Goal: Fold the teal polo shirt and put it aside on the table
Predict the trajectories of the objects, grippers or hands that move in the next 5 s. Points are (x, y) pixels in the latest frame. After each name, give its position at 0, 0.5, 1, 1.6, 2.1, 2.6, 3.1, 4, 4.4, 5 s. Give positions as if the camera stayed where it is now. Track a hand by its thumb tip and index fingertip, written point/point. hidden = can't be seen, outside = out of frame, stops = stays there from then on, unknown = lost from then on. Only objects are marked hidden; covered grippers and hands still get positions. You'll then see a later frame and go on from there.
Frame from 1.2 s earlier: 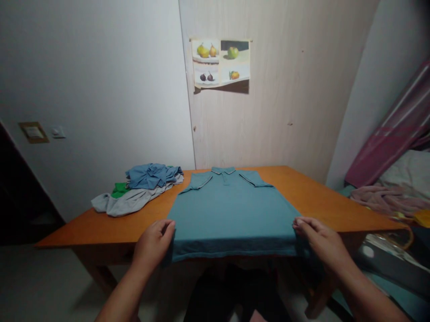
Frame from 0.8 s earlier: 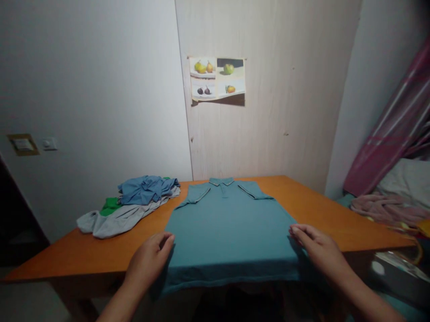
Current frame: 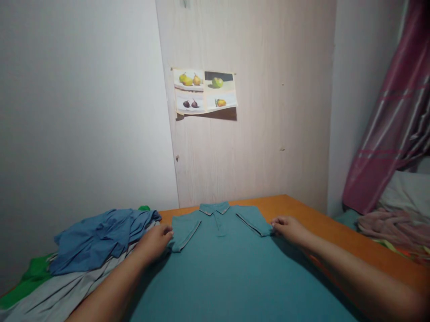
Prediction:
teal polo shirt: (225, 267) (225, 267) (224, 266) (222, 264) (222, 261) (226, 276) (228, 284) (238, 289) (237, 282) (231, 285)
left hand: (172, 236)/(172, 238) (184, 220)/(186, 213) (186, 222)/(187, 212) (186, 222)/(187, 221) (184, 217)/(185, 215) (177, 251)/(180, 247) unknown
right hand: (271, 227)/(274, 231) (243, 209)/(243, 209) (229, 206)/(232, 205) (229, 210)/(231, 209) (231, 203)/(232, 202) (254, 243)/(249, 240) (258, 246)/(246, 238) (283, 223)/(283, 226) (272, 222)/(277, 225) (264, 216)/(261, 217)

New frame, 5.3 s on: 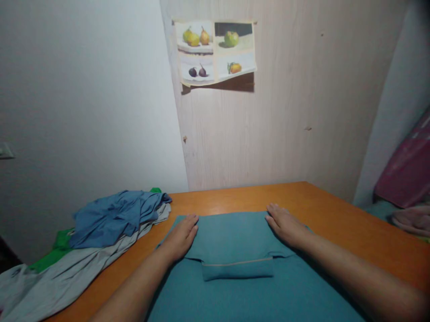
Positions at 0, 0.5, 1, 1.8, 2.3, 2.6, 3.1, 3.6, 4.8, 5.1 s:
teal polo shirt: (239, 273) (239, 273) (239, 273) (239, 273) (239, 273) (236, 253) (235, 253) (236, 252) (235, 246) (235, 246)
left hand: (198, 227)/(199, 219) (183, 217)/(182, 221) (177, 226)/(176, 226) (184, 208)/(181, 208) (219, 225)/(219, 228) (220, 244)/(224, 237) (211, 231)/(215, 229) (210, 236)/(216, 233) (227, 264)/(230, 237) (229, 265)/(228, 236)
right hand: (267, 218)/(266, 209) (272, 222)/(275, 212) unknown

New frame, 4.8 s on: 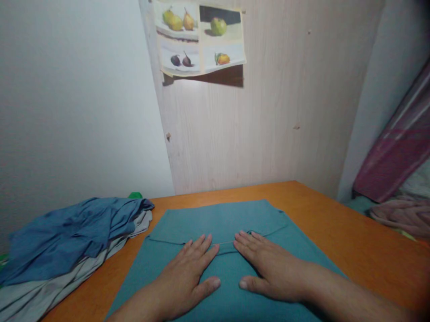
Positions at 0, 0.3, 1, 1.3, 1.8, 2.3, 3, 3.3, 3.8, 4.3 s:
left hand: (216, 284)/(220, 248) (218, 286)/(218, 248) (193, 246)/(185, 232) (187, 237)/(177, 243) (198, 225)/(188, 215) (184, 214)/(174, 214) (211, 210)/(204, 207) (220, 215)/(210, 208) unknown
right hand: (243, 292)/(233, 244) (247, 290)/(239, 245) (242, 259)/(235, 234) (242, 261)/(236, 235) (243, 261)/(236, 235) (242, 260)/(234, 234) (240, 261)/(234, 233) (240, 261)/(234, 233) (254, 228)/(258, 217) (254, 225)/(258, 214)

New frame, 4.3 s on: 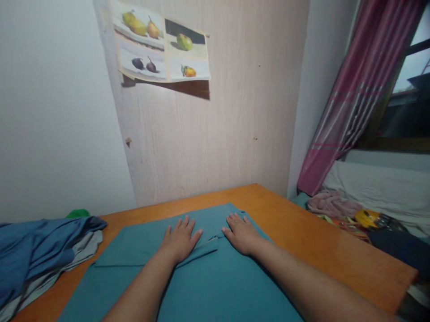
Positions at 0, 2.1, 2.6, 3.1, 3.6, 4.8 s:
teal polo shirt: (196, 268) outside (195, 300) (183, 263) (187, 262) (188, 261)

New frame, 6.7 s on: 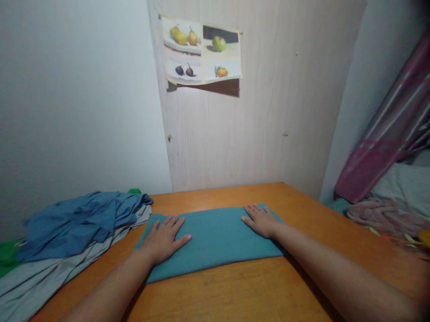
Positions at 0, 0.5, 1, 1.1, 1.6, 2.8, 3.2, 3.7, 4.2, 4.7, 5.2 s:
teal polo shirt: (215, 238) (215, 238) (215, 238) (215, 238) (215, 238) (215, 238) (215, 238) (210, 239) (211, 235) (207, 200) (216, 274)
left hand: (188, 235)/(183, 219) (215, 256)/(207, 235) (171, 270)/(166, 245) (162, 275)/(158, 248) (138, 263)/(146, 247) (185, 228)/(185, 221) (185, 229)/(182, 219) (161, 225)/(168, 218) (161, 213)/(164, 212) (126, 222)/(127, 218) outside
right hand: (241, 217)/(244, 206) (220, 249)/(223, 230) (257, 241)/(261, 225) (259, 239)/(263, 224) (256, 224)/(255, 217) (236, 213)/(238, 207) (237, 219)/(237, 210) (255, 214)/(247, 210) (257, 207)/(253, 205) (279, 198)/(278, 196) (321, 285)/(310, 280)

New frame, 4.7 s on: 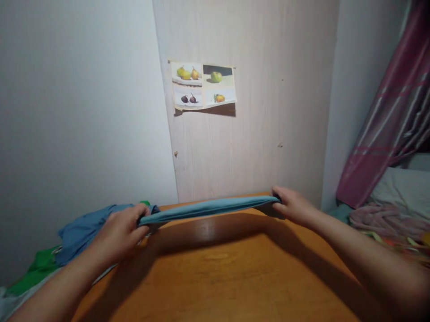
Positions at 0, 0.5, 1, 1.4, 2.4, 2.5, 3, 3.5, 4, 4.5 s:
teal polo shirt: (212, 208) (222, 275) (228, 282) (221, 277) (225, 277) (226, 282) stops
left hand: (146, 229)/(147, 225) outside outside (225, 317)/(231, 291) (226, 320)/(227, 317) (219, 295)/(220, 295) (199, 306)/(190, 278) (187, 279)/(174, 266) (217, 267)/(207, 246) (227, 261)/(219, 244)
right hand: (275, 205)/(273, 203) (316, 283)/(306, 279) (324, 274)/(317, 274) (295, 306)/(278, 288) (291, 302)/(281, 293) (277, 283)/(268, 274) (242, 278)/(243, 253) stops

